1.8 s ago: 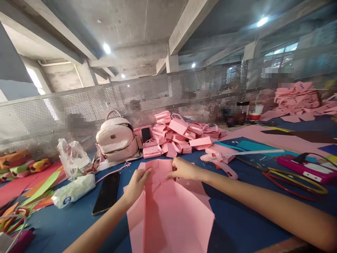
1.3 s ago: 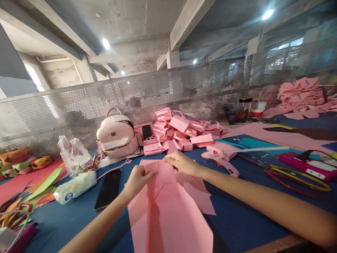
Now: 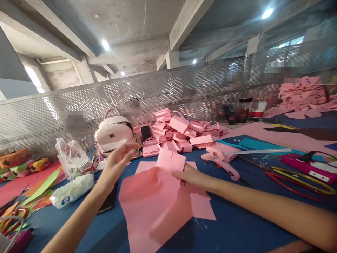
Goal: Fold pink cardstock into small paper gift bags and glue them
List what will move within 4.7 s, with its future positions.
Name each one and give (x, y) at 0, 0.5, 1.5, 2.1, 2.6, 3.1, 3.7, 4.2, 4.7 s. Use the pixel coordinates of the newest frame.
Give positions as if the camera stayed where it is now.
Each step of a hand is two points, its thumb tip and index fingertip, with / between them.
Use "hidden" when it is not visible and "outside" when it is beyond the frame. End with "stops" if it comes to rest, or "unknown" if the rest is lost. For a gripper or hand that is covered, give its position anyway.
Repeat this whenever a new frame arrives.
creased pink cardstock bag blank: (158, 186) (158, 172) (169, 186) (168, 181) (166, 177) (160, 166) (159, 169) stops
left hand: (136, 150)/(139, 148) (164, 187)/(164, 189) (166, 198)/(171, 200) (163, 199)/(168, 199) (167, 193)/(170, 197) (156, 178)/(156, 165) (153, 172)/(156, 168) (157, 180)/(159, 178) (159, 179)/(162, 185)
right hand: (171, 175)/(173, 175) (180, 210)/(172, 202) (184, 192)/(183, 197) (182, 199)/(185, 201) (175, 202)/(175, 198) (171, 179)/(170, 173) (170, 172)/(167, 172) (169, 177)/(167, 175) (167, 177)/(170, 181)

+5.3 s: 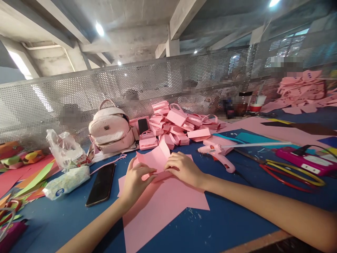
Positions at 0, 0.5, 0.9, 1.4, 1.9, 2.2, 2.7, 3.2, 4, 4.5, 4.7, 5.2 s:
creased pink cardstock bag blank: (156, 160) (156, 160) (156, 161) (156, 159) (156, 165) (160, 163) (161, 169) (160, 171) (154, 174) (155, 170) (154, 170) (156, 174)
left hand: (156, 172)/(158, 172) (156, 175)/(158, 179) (155, 171)/(159, 179) (155, 178)/(158, 183) (154, 184)/(159, 184) (145, 173)/(151, 180) (156, 182)/(157, 190) (160, 189)/(159, 194) (154, 196)/(156, 204) (152, 188)/(151, 192) (148, 190)/(148, 191) (151, 196)/(150, 190)
right hand: (166, 166)/(166, 173) (163, 172)/(164, 175) (164, 172)/(166, 174) (167, 176)/(168, 178) (171, 185)/(170, 186) (168, 173)/(165, 170) (168, 178)/(169, 179) (169, 179)/(165, 179) (173, 196)/(171, 202) (172, 184)/(170, 190) (169, 181)/(167, 184) (170, 184)/(168, 182)

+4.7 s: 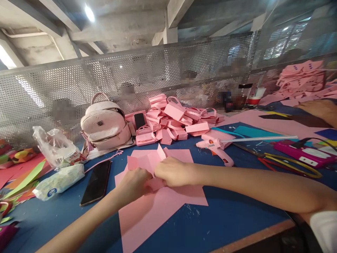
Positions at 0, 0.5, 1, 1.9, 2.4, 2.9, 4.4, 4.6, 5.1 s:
creased pink cardstock bag blank: (151, 167) (153, 170) (150, 154) (152, 163) (156, 166) (157, 171) (159, 168) (154, 164) (151, 164)
left hand: (146, 187)/(145, 188) (148, 193)/(147, 187) (144, 176)/(149, 181) (158, 191)/(156, 195) (157, 182)/(153, 170) (151, 192)/(154, 183) (151, 195)/(149, 163) (149, 187)/(143, 159) (149, 181)/(138, 158)
right hand: (167, 178)/(165, 181) (168, 181)/(166, 178) (173, 168)/(169, 175) (172, 183)/(167, 184) (161, 207)/(159, 192) (162, 198)/(163, 189) (156, 198)/(159, 201) (158, 190)/(157, 194) (155, 183)/(154, 186)

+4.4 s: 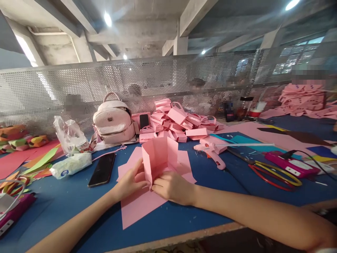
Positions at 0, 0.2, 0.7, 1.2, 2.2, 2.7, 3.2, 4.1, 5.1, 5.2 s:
creased pink cardstock bag blank: (159, 162) (155, 157) (153, 155) (153, 152) (155, 152) (154, 154) (152, 155) (154, 158) (154, 156) (154, 155)
left hand: (151, 182)/(151, 157) (149, 175)/(146, 152) (150, 170)/(143, 149) (153, 172)/(158, 166) (151, 173)/(161, 164) (149, 170)/(160, 162) (150, 171)/(139, 147) (146, 171)/(146, 156) (160, 177)/(161, 174) (162, 178)/(165, 173)
right hand: (154, 185)/(156, 189) (156, 179)/(156, 183) (155, 172)/(154, 174) (153, 169)/(157, 171) (154, 172)/(157, 172) (156, 169)/(160, 171) (157, 167)/(158, 168) (155, 187)/(155, 177) (166, 169)/(179, 172) (166, 166)/(174, 171)

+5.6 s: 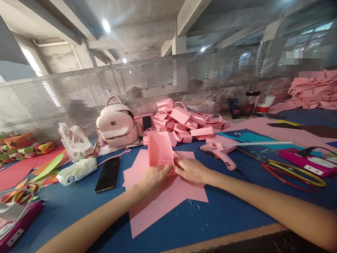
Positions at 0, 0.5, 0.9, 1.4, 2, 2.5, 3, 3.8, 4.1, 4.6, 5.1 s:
left hand: (170, 176)/(170, 175) (164, 172)/(166, 177) (158, 170)/(158, 178) (156, 176)/(160, 184) (159, 182)/(163, 184) (156, 181)/(160, 183) (156, 183)/(161, 184) (156, 179)/(160, 182) (160, 185)/(164, 182) (153, 185)/(160, 186) (159, 179)/(160, 184)
right hand: (174, 166)/(178, 170) (176, 170)/(170, 168) (175, 165)/(174, 170) (173, 171)/(175, 176) (176, 179)/(174, 182) (173, 176)/(171, 174) (170, 176)/(168, 169) (179, 178)/(175, 182) (177, 187)/(175, 188) (178, 184)/(174, 186) (178, 179)/(177, 183)

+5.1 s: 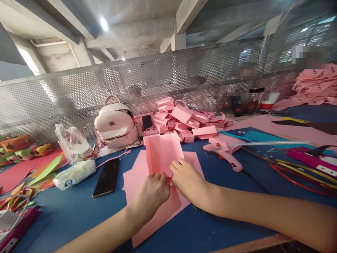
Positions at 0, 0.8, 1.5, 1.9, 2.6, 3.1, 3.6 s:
creased pink cardstock bag blank: (164, 159) (161, 165) (162, 168) (161, 164) (160, 165) (160, 167) (159, 169)
left hand: (160, 182)/(162, 187) (154, 178)/(151, 179) (156, 174)/(154, 182) (151, 168)/(154, 175) (158, 179)/(156, 174) (152, 184)/(148, 183) (151, 186)/(151, 182)
right hand: (181, 182)/(179, 186) (179, 171)/(178, 175) (168, 171)/(167, 177) (171, 165)/(169, 169) (173, 174)/(174, 174) (174, 179)/(176, 176) (177, 176)/(176, 176)

